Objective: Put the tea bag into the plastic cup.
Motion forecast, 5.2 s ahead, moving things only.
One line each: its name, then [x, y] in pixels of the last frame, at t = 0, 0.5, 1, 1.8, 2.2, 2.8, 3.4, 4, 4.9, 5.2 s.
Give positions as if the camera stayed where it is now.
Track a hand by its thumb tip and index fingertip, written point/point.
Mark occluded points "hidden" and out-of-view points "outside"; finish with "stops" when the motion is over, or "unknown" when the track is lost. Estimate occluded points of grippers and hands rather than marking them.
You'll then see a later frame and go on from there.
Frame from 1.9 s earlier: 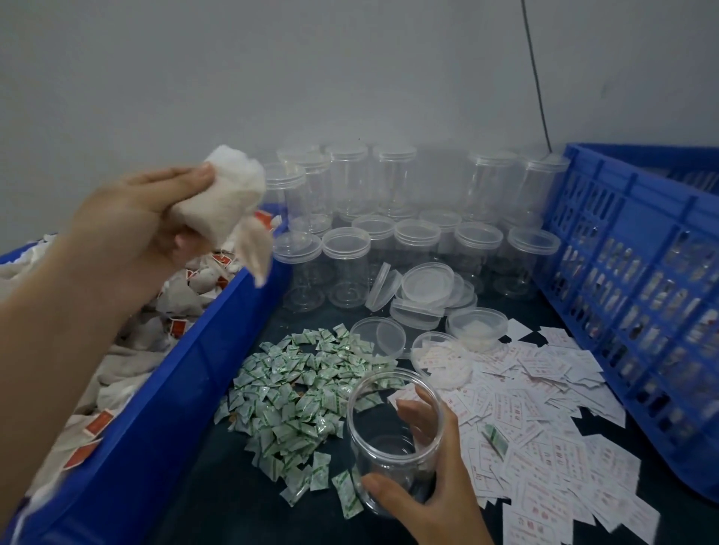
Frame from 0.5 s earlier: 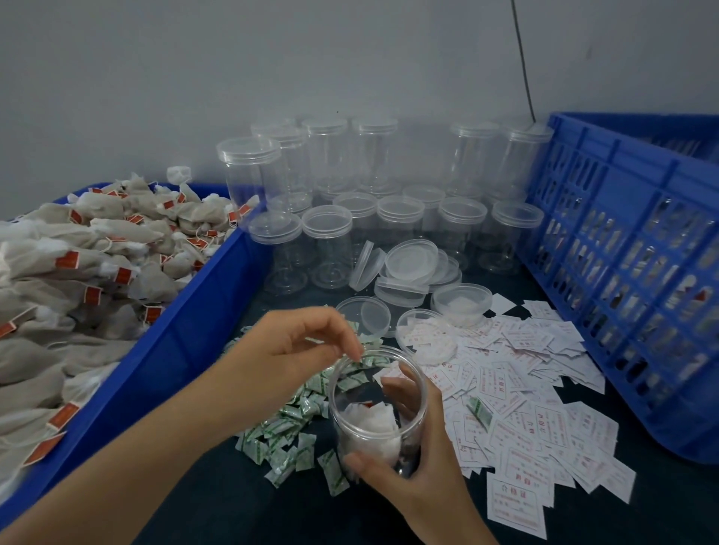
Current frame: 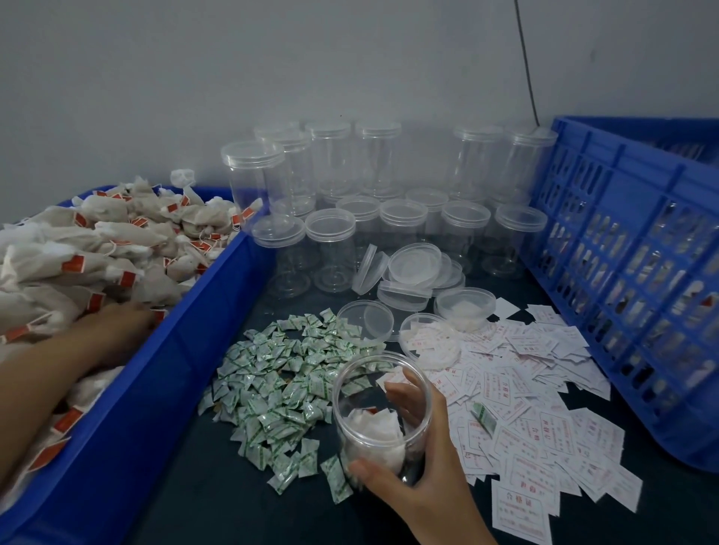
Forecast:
white tea bag: [375, 439] [375, 441] [374, 440] [386, 454] stops
white tea bag: hidden hidden [326, 312] [370, 425] [372, 424] hidden hidden hidden hidden hidden
white tea bag: hidden hidden hidden hidden [170, 270] [382, 406] [387, 400] [387, 401] [396, 400] [396, 398]
white tea bag: hidden hidden hidden hidden hidden hidden hidden [310, 275] [366, 409] [366, 406]

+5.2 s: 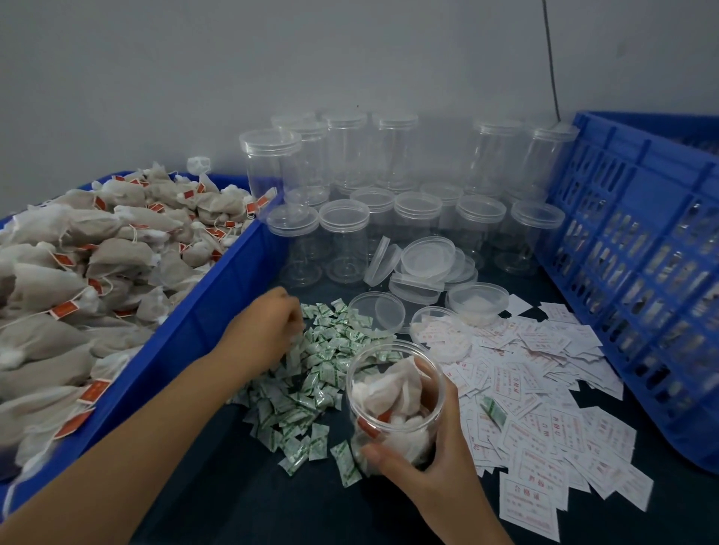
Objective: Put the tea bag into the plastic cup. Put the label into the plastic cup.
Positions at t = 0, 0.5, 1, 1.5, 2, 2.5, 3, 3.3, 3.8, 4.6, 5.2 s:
clear plastic cup: [394, 409] [400, 412] [399, 410] [394, 409] [389, 416] [415, 375] outside outside outside outside hidden
white tea bag: [402, 444] [401, 449] [400, 454] [400, 453] [498, 394] [623, 318] outside outside hidden hidden hidden
white tea bag: [379, 393] [380, 394] [383, 395] [379, 395] [387, 380] [395, 363] hidden hidden hidden hidden hidden
small green sachet: [298, 335] [398, 407] hidden hidden hidden hidden outside outside hidden hidden hidden
white paper label: hidden hidden hidden [459, 375] [388, 398] [433, 344] outside outside outside outside hidden
left hand: [299, 317]/[298, 326] [402, 372]/[398, 378] [366, 360]/[396, 352] [350, 368]/[386, 351] [340, 364]/[384, 347] [359, 321]/[415, 312] [715, 86]/outside outside outside [610, 188]/[618, 183] [354, 230]/[356, 211]
right hand: [357, 457]/[405, 360] [358, 446]/[404, 353] [447, 349]/[428, 360] [453, 358]/[462, 357] [389, 374]/[392, 360] [418, 379]/[415, 298] outside outside outside [630, 124]/[599, 158] [340, 223]/[344, 190]

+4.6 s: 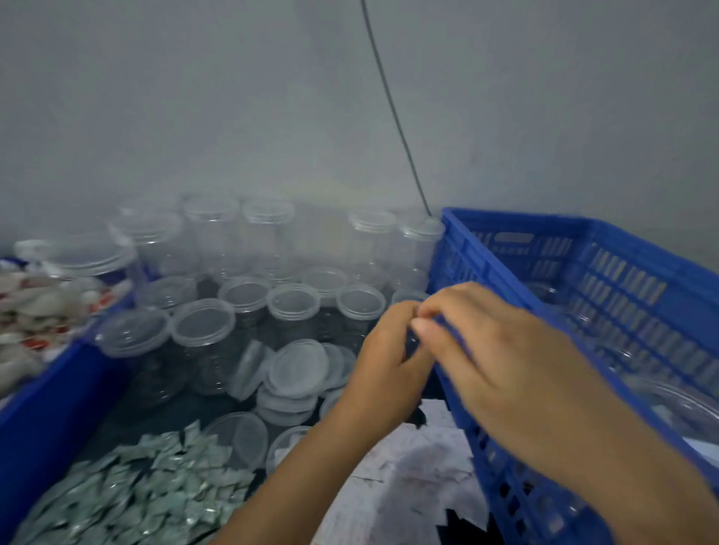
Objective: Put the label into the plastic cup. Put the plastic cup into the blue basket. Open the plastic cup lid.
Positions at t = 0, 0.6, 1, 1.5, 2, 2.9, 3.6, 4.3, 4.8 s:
clear plastic cup: [209, 356] [213, 347] [210, 347] [229, 383] outside outside outside outside outside
translucent plastic lid: [203, 321] [203, 318] [198, 312] [216, 355] outside outside outside outside outside
left hand: [438, 336]/[443, 333] [206, 348]/[205, 329] [192, 368]/[176, 343] [259, 430]/[195, 368] outside/[196, 541] outside outside outside outside
right hand: [416, 318]/[409, 328] [190, 339]/[204, 292] [171, 337]/[189, 282] [152, 416]/[200, 317] outside outside outside outside outside/[154, 542]

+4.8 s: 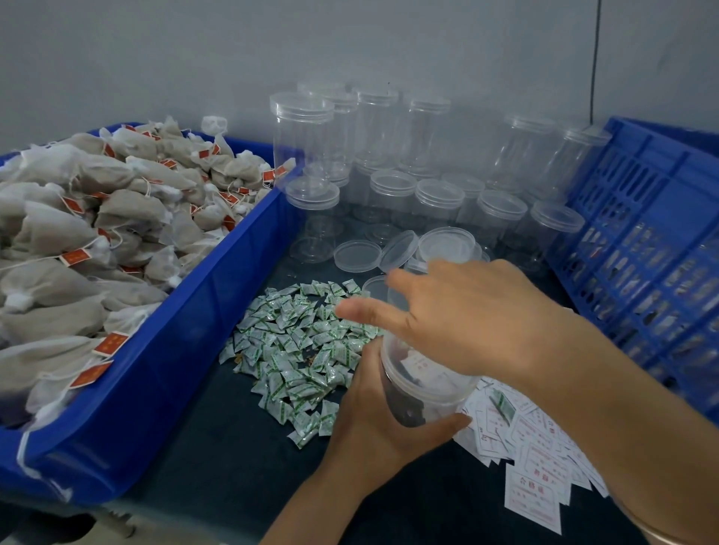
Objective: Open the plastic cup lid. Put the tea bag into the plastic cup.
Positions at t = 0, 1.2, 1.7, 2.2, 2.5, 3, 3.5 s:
clear plastic cup: [425, 384] [414, 363] [404, 355] [406, 374] [413, 382] stops
translucent plastic lid: [428, 364] [401, 242] [366, 248] stops
left hand: [471, 425]/[411, 343] [459, 409]/[401, 328] [450, 399]/[396, 325] [397, 356]/[384, 318] [406, 297]/[352, 219] unknown
right hand: [336, 319]/[389, 313] [389, 270]/[416, 247] [387, 244]/[384, 256] [378, 426]/[417, 343] [374, 433]/[425, 348] [371, 435]/[428, 345] [372, 440]/[431, 348]

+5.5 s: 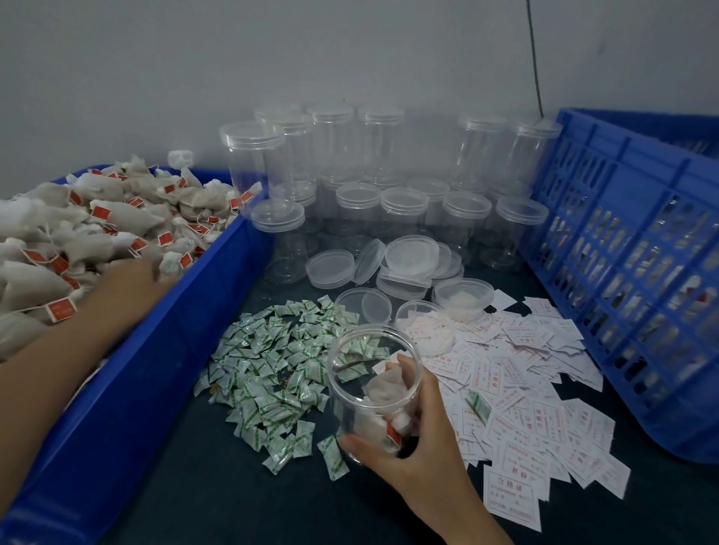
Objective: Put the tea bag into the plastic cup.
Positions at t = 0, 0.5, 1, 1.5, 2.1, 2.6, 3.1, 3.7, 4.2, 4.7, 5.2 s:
white tea bag: hidden [385, 333] [379, 392] [380, 393] [373, 417] [372, 417] [373, 419] hidden hidden hidden hidden
white tea bag: hidden hidden hidden hidden [367, 360] [372, 381] [372, 381] [359, 396] hidden hidden hidden
white tea bag: hidden hidden hidden hidden hidden hidden [176, 252] [386, 386] [385, 384] [392, 393] [398, 374]
small green sachet: hidden hidden hidden hidden hidden hidden hidden hidden hidden [376, 366] [385, 392]
left hand: [170, 265]/[156, 281] [392, 328]/[397, 290] unknown
right hand: [341, 451]/[391, 356] [338, 450]/[386, 361] [341, 452]/[389, 358] [341, 458]/[392, 357] [341, 453]/[387, 357] [336, 463]/[388, 355] [339, 458]/[389, 357] [338, 449]/[387, 355] [340, 450]/[390, 356] [334, 458]/[389, 353] [471, 367]/[476, 350]

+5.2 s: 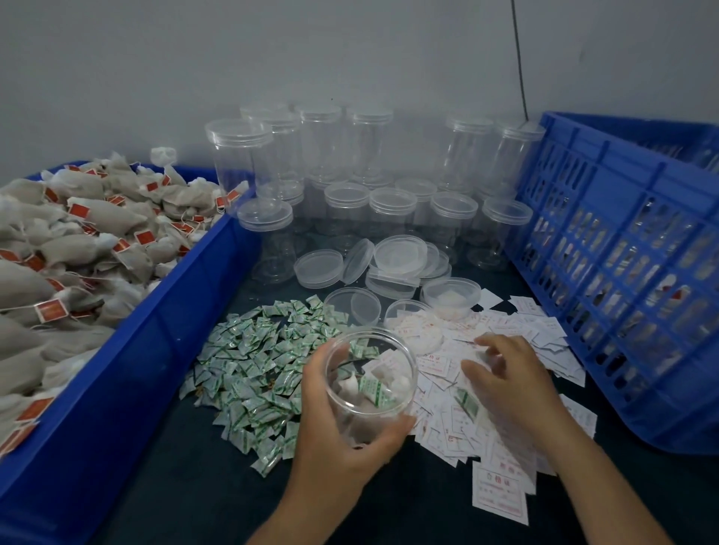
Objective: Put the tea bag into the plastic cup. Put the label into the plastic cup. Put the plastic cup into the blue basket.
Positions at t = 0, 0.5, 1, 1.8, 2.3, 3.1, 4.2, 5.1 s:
clear plastic cup: [370, 389] [368, 389] [369, 391] outside outside outside hidden hidden
clear plastic cup with lid: [393, 217] [393, 217] [393, 217] [393, 217] [393, 217] [393, 217] [393, 197] [361, 383]
white paper label: hidden [446, 317] [363, 380] [704, 90] outside hidden hidden hidden
left hand: [413, 427]/[354, 342] [410, 423]/[346, 340] [409, 418]/[344, 338] outside/[636, 21] outside/[687, 112] [567, 171]/[549, 134] [377, 230]/[370, 212] [411, 426]/[372, 345]
right hand: [460, 365]/[464, 348] [457, 315]/[458, 308] [367, 360]/[359, 344] outside outside [569, 113]/[564, 121] [380, 197]/[386, 160] [331, 396]/[363, 340]

